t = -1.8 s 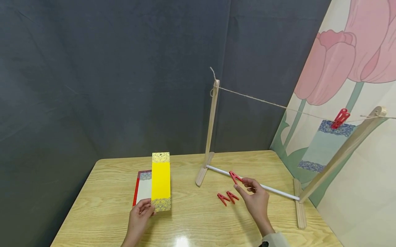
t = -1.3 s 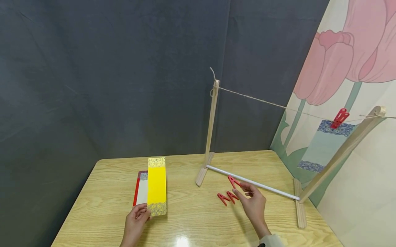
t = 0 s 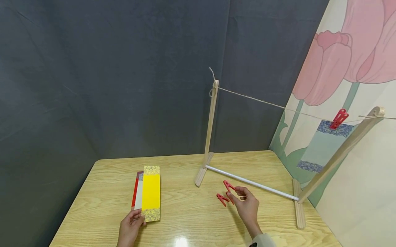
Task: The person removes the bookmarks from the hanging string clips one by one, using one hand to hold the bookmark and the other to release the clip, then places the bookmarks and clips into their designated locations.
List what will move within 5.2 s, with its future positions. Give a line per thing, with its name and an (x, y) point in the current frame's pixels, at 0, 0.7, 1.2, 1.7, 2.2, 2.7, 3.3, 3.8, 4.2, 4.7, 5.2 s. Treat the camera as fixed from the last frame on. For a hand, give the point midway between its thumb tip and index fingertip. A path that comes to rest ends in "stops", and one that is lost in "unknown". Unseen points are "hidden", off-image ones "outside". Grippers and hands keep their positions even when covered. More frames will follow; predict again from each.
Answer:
red clothespin: (229, 187) (228, 192) (229, 194) (228, 195) (228, 195) (227, 195) stops
right hand: (236, 191) (234, 195) (235, 197) (235, 198) (234, 199) (234, 199) (234, 199) (233, 199) (235, 199) (236, 198) (238, 195)

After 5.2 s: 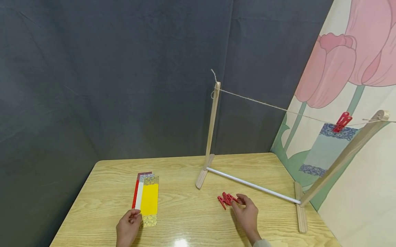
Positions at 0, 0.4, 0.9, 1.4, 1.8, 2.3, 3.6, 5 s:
left hand: (145, 213) (148, 210) (152, 207) (158, 205) (161, 202) (165, 199) (179, 189) (195, 176)
right hand: (239, 198) (239, 197) (239, 194) (240, 191) (239, 189) (240, 185) (249, 173) (265, 160)

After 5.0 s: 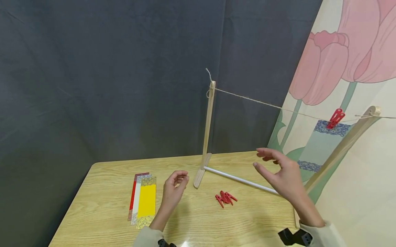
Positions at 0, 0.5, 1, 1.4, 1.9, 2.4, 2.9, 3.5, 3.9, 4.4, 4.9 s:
left hand: (192, 176) (200, 175) (205, 174) (210, 172) (217, 170) (222, 168) (229, 167) (237, 167) (242, 166) (247, 168) (254, 166)
right hand: (261, 158) (269, 155) (274, 151) (279, 148) (290, 142) (299, 137) (308, 133) (319, 125) (324, 119) (334, 117) (339, 113)

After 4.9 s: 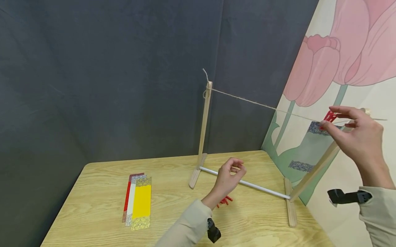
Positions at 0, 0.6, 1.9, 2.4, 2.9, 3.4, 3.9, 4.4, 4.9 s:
left hand: (249, 166) (257, 170) (270, 171) (275, 173) (281, 172) (284, 169) (283, 166) (286, 169) (289, 171)
right hand: (332, 114) (339, 113) (336, 113) (338, 113) (335, 112) (338, 114) (338, 117) stops

